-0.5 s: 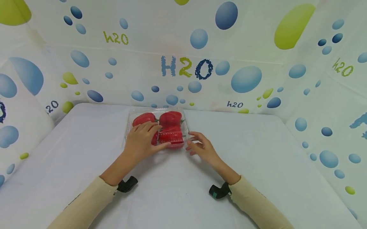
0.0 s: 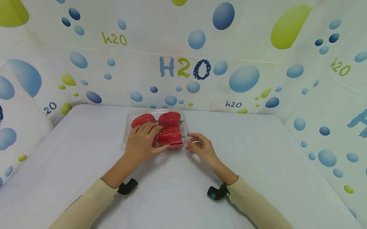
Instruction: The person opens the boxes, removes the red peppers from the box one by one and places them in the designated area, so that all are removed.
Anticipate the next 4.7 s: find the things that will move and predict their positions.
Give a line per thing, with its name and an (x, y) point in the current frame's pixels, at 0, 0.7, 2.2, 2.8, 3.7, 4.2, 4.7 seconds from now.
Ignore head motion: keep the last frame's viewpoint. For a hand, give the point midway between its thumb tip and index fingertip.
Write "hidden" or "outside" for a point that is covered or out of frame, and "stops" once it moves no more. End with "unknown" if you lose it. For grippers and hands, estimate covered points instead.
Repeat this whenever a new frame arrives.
left hand: (160, 137) (157, 138) (145, 139) (139, 138) (138, 140) (136, 140) (134, 136)

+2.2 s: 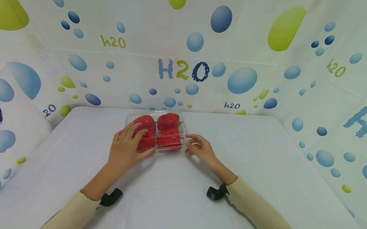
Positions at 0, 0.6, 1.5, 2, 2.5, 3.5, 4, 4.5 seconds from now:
left hand: (144, 141) (139, 140) (138, 142) (136, 142) (133, 139) (129, 143) stops

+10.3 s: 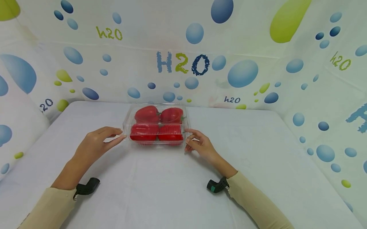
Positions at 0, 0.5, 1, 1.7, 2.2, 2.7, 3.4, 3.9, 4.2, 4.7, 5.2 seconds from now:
left hand: (118, 136) (117, 127) (121, 132) (126, 141) stops

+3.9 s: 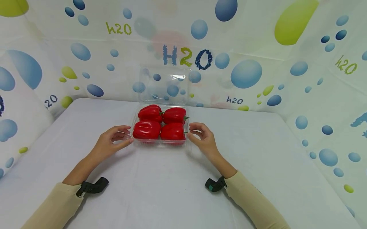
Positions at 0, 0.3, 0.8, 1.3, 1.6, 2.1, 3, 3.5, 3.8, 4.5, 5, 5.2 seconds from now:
right hand: (184, 130) (182, 129) (179, 128) (175, 129) (174, 130) (173, 130) (173, 131) (173, 131) (173, 131) (176, 126) stops

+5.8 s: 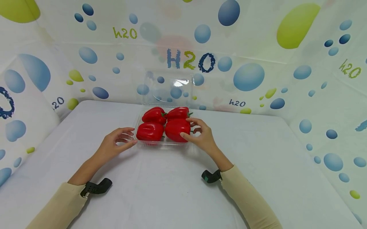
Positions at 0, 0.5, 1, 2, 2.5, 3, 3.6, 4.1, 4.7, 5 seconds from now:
red bell pepper: (177, 130) (177, 129) (177, 128) (175, 130) (172, 132) (169, 134) (166, 136) (161, 140) (157, 143) (156, 144)
right hand: (180, 126) (180, 125) (180, 124) (178, 126) (176, 128) (173, 130) (169, 133) (164, 137) (160, 141) (159, 142)

